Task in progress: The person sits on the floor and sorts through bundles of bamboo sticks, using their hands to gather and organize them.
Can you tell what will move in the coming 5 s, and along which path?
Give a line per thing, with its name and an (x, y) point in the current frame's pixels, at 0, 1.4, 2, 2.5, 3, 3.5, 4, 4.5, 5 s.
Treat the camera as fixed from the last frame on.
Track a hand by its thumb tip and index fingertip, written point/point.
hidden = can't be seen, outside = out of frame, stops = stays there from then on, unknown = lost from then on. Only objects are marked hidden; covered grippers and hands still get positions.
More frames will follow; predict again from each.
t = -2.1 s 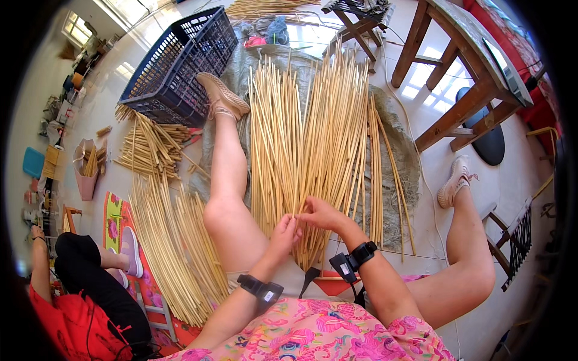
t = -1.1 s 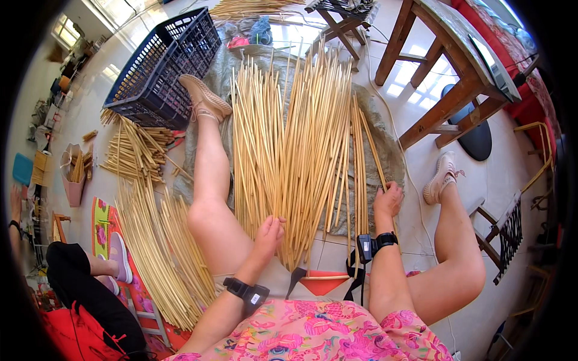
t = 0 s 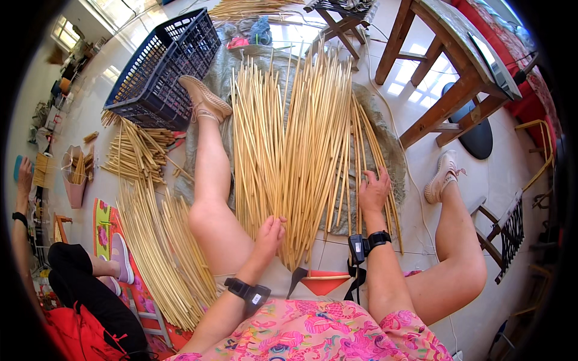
long bamboo stick: hidden hidden (362, 166) (363, 171) (361, 168) (361, 168) (350, 170) (347, 169) (330, 171)
long bamboo stick: hidden hidden hidden hidden (345, 176) (356, 165) stops
right hand: (366, 181)/(371, 172) (359, 183)/(366, 171) (339, 188)/(340, 174) (342, 186)/(349, 175) (341, 188)/(344, 175) (339, 186)/(345, 176) (349, 187)/(357, 178) (344, 190)/(348, 189) (317, 191)/(327, 190)

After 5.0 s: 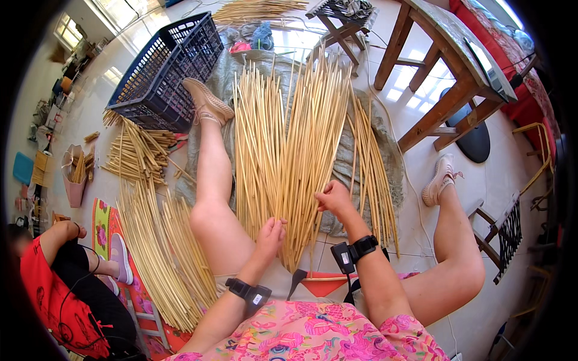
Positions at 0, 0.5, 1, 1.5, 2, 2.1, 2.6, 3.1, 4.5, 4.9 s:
long bamboo stick: (329, 173) (318, 179) hidden hidden hidden hidden hidden hidden hidden hidden
right hand: (316, 193)/(326, 193) (296, 208)/(301, 204) (359, 194)/(367, 188) (332, 193)/(336, 182) (331, 196)/(334, 183) (337, 196)/(339, 185) (334, 187)/(341, 178) (325, 191)/(328, 187) (340, 186)/(343, 174) (337, 186)/(337, 176)

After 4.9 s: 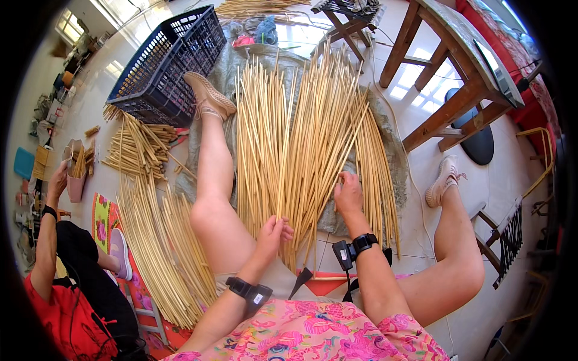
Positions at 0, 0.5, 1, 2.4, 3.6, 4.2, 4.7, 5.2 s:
small bunch of bamboo sticks: (284, 158) (284, 157) (283, 157) (299, 169) (273, 161) (275, 160) (274, 159) hidden
long bamboo stick: (340, 167) (348, 172) (346, 175) (346, 175) (346, 175) (347, 178) hidden hidden
right hand: (340, 184)/(340, 174) (342, 186)/(345, 178) (324, 189)/(328, 179) (306, 179)/(311, 168) (354, 185)/(357, 174) (340, 190)/(342, 183) (352, 185)/(356, 176) (328, 192)/(328, 182)

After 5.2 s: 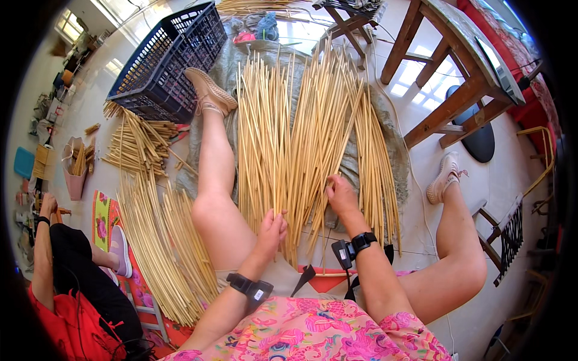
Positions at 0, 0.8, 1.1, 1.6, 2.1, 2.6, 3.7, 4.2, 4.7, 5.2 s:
small bunch of bamboo sticks: hidden hidden (274, 154) (275, 156) (277, 157) (277, 157) (271, 157) (271, 156) (268, 159) (261, 154)
long bamboo stick: (337, 167) (371, 155) (373, 170) (375, 168) (375, 168) (375, 168) (375, 168) (375, 168) hidden hidden
right hand: (330, 187)/(330, 178) (365, 169)/(369, 161) (360, 175)/(364, 171) (323, 185)/(329, 185) (321, 190)/(328, 190) (295, 203)/(297, 204) (356, 181)/(363, 177) (339, 189)/(347, 188) (369, 169)/(375, 168) (443, 190)/(448, 187)

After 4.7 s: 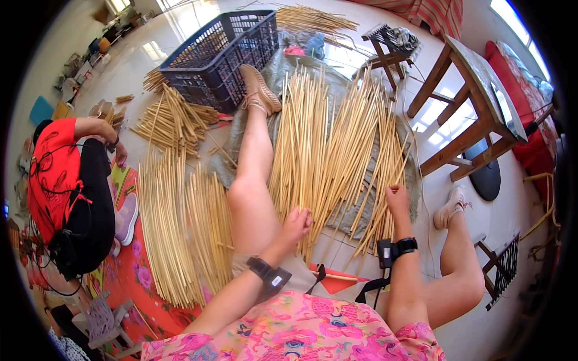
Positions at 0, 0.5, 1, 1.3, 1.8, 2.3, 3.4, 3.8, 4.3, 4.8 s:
right hand: (388, 187)/(393, 188) (449, 215)/(454, 214) (438, 224)/(445, 225) (395, 234)/(408, 229) (364, 293)/(353, 283) (334, 286)/(345, 261) (327, 271)/(328, 252) (346, 204)/(348, 194) (356, 197)/(361, 178) (361, 192)/(365, 178)

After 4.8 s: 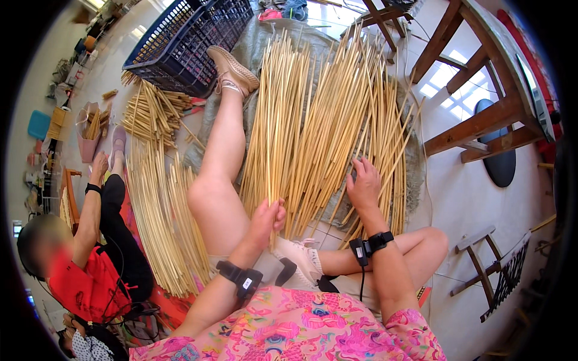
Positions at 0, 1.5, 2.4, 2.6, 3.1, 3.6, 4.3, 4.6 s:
small bunch of bamboo sticks: (273, 144) (272, 148) (281, 150) (283, 149) (282, 151) (281, 149) (286, 149) (293, 150)
left hand: (277, 202)/(283, 203) (278, 202)/(283, 202) (285, 205)/(290, 205) (286, 208)/(291, 206) (288, 209)/(295, 205) (287, 207)/(294, 204) (290, 209)/(297, 206) (292, 210)/(300, 207)
right hand: (350, 176)/(356, 159) (340, 191)/(342, 184) stops

